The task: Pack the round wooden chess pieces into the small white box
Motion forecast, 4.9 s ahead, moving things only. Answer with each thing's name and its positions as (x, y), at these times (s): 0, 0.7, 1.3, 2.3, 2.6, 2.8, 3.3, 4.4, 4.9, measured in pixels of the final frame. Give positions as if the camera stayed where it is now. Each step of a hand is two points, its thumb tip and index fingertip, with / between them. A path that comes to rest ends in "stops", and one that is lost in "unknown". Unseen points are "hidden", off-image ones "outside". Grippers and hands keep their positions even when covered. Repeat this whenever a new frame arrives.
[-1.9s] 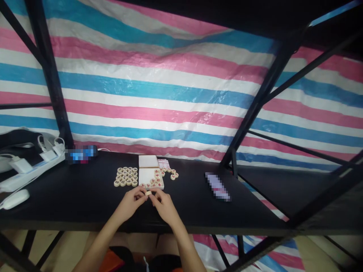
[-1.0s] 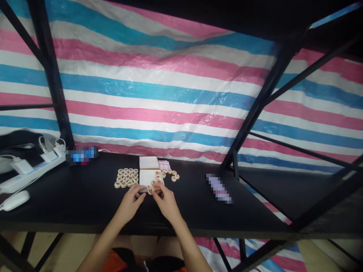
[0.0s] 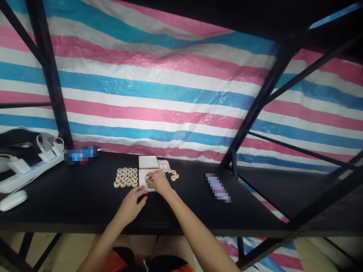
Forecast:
round wooden chess piece with red character: (173, 178) (173, 178) (172, 184) (151, 197) (150, 194) (151, 195) (151, 196) stops
left hand: (145, 197)/(149, 193) (145, 197)/(149, 194) (146, 198)/(150, 197) (150, 196)/(151, 201) (150, 197)/(150, 204) (150, 197)/(151, 198) (150, 198)/(149, 200) (148, 198)/(149, 198) (150, 203)/(152, 197)
right hand: (147, 179)/(146, 178) (155, 176)/(152, 177) (173, 187)/(172, 186) (150, 202)/(148, 195) (151, 200)/(148, 198) (151, 200)/(148, 200) (151, 199)/(149, 196) (153, 199)/(151, 197) (152, 204)/(148, 200)

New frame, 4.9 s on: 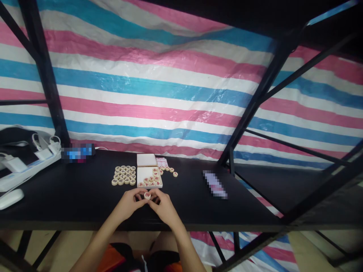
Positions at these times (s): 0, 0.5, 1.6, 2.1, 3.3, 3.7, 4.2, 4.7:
round wooden chess piece with red character: (147, 196) (146, 195) (141, 181) stops
round wooden chess piece with red character: (175, 174) (175, 174) (175, 174) (174, 174) (149, 196) stops
left hand: (147, 200)/(149, 194) (144, 199)/(147, 193) (142, 194)/(146, 192) (142, 194)/(146, 193) (146, 197)/(148, 199) stops
right hand: (149, 201)/(146, 197) (147, 196)/(146, 194) (144, 179)/(141, 180) (175, 173)/(172, 171) (146, 200)/(144, 191) (149, 195)/(145, 191) (149, 195)/(147, 194) (148, 197)/(147, 195)

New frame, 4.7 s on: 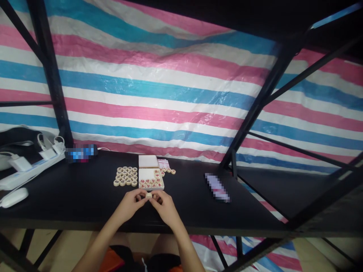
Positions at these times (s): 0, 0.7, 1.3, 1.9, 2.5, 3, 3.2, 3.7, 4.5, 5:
round wooden chess piece with red character: (149, 196) (149, 196) (153, 174) stops
round wooden chess piece with red character: (173, 172) (173, 172) (173, 172) (173, 172) (176, 174) (178, 181) hidden hidden hidden (168, 178)
round wooden chess piece with red character: (169, 170) (169, 170) hidden hidden (172, 171) (174, 172) (172, 173) (165, 176) hidden hidden
right hand: (150, 199)/(149, 196) (149, 201)/(147, 194) (153, 175)/(154, 173) (158, 179)/(152, 179) (176, 177)/(174, 174) (176, 183)/(176, 173) (175, 178)/(174, 172) (169, 180)/(163, 170) (169, 178)/(166, 174) (168, 180)/(164, 174)

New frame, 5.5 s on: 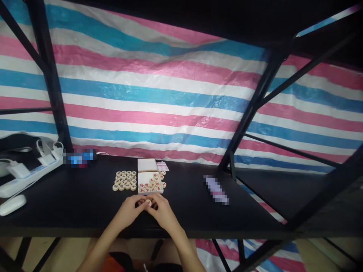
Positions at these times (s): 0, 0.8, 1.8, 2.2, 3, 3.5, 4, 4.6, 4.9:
round wooden chess piece with red character: (149, 202) (149, 199) (148, 198) (148, 198) (148, 198) (149, 176) (148, 180) stops
left hand: (149, 202)/(151, 202) (147, 201)/(150, 197) (146, 195)/(146, 202) (148, 199)/(149, 200) (146, 201)/(148, 194) (144, 201)/(148, 194) (142, 203)/(148, 197) (141, 199)/(146, 195) (142, 199)/(147, 197)
right hand: (146, 207)/(144, 201) (149, 199)/(146, 197) (150, 200)/(147, 199) (149, 201)/(147, 194) (150, 200)/(147, 197) (150, 176)/(147, 177) (149, 182)/(146, 184) (173, 190)/(168, 187) (170, 190)/(166, 183)

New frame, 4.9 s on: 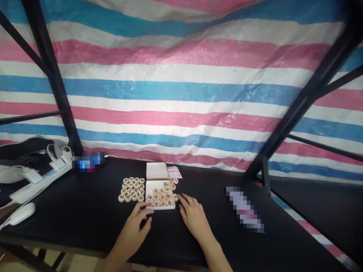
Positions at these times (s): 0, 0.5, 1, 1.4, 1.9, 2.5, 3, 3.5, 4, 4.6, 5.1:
round wooden chess piece with red character: (175, 197) (180, 202) (156, 220) (154, 218) (156, 216) (155, 217) (154, 217) (153, 220) stops
left hand: (148, 218)/(154, 215) (151, 221)/(156, 221) (155, 219)/(158, 221) (154, 218)/(154, 219) (152, 214)/(154, 217) (153, 218)/(153, 216) (153, 220)/(154, 209) (151, 222)/(154, 219) (157, 226)/(156, 230) (154, 218)/(155, 222) (154, 221)/(156, 219)
right hand: (182, 205)/(177, 195) (181, 205)/(179, 203) (156, 223)/(152, 217) (156, 220)/(153, 216) (159, 220)/(156, 217) (158, 220)/(156, 219) (157, 220)/(155, 215) (156, 223)/(152, 220) (156, 221)/(155, 220) (156, 221)/(150, 215) (158, 221)/(156, 222)

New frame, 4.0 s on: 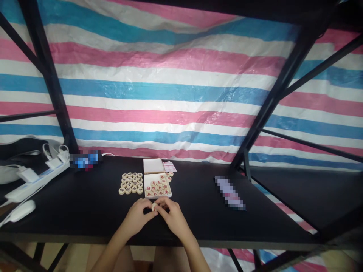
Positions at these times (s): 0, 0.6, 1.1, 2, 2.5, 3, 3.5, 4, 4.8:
round wooden chess piece with red character: (154, 207) (154, 207) (154, 205) (153, 200) (147, 181) (148, 184) stops
round wooden chess piece with red character: (169, 179) (169, 179) (169, 179) (169, 179) (169, 179) (169, 179) (174, 188) (155, 203) (154, 204)
left hand: (156, 211)/(156, 214) (154, 203)/(155, 208) (154, 206)/(156, 205) (148, 199)/(150, 197) (146, 201)/(150, 197) (146, 201)/(150, 197) (150, 204)/(153, 206) (154, 205)/(157, 207) (152, 203)/(154, 201)
right hand: (156, 205)/(154, 205) (156, 205)/(151, 201) (157, 206)/(155, 207) (155, 202)/(153, 197) (148, 180)/(147, 181) (175, 180)/(166, 175) (175, 189)/(174, 188) (155, 207)/(154, 204) (156, 208)/(154, 206)

